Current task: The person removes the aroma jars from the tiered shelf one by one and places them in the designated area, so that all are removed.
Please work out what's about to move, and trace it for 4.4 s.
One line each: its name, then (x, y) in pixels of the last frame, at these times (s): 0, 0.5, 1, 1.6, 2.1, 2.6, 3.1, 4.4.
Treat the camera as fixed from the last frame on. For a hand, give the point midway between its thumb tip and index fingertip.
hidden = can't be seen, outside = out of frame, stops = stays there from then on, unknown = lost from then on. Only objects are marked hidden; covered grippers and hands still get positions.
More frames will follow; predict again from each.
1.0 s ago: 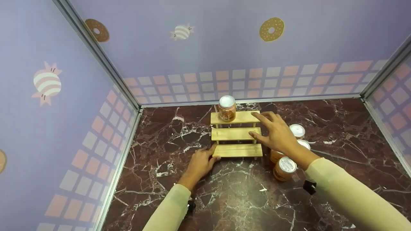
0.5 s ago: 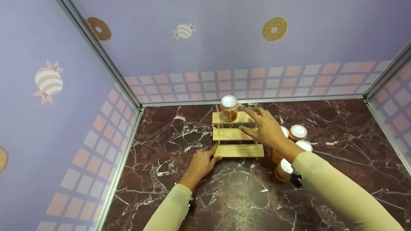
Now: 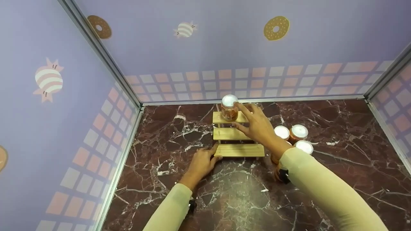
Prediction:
orange aroma jar with white lid: (230, 108) (230, 107) (229, 106) (230, 108) (232, 107) (236, 107) (246, 110) (276, 127)
right hand: (232, 111) (227, 108) (225, 107) (226, 108) (228, 108) (233, 108) (242, 111) (273, 129)

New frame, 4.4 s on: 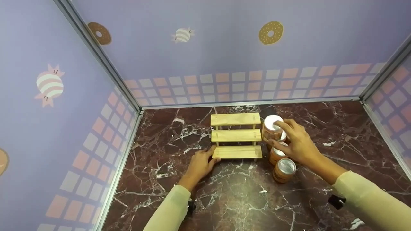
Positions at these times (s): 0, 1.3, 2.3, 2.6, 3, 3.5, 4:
orange aroma jar with white lid: (272, 128) (301, 145) (312, 159) (309, 163) (307, 168) stops
right hand: (270, 130) (300, 147) (310, 160) (308, 165) (306, 169) (304, 171) (302, 171)

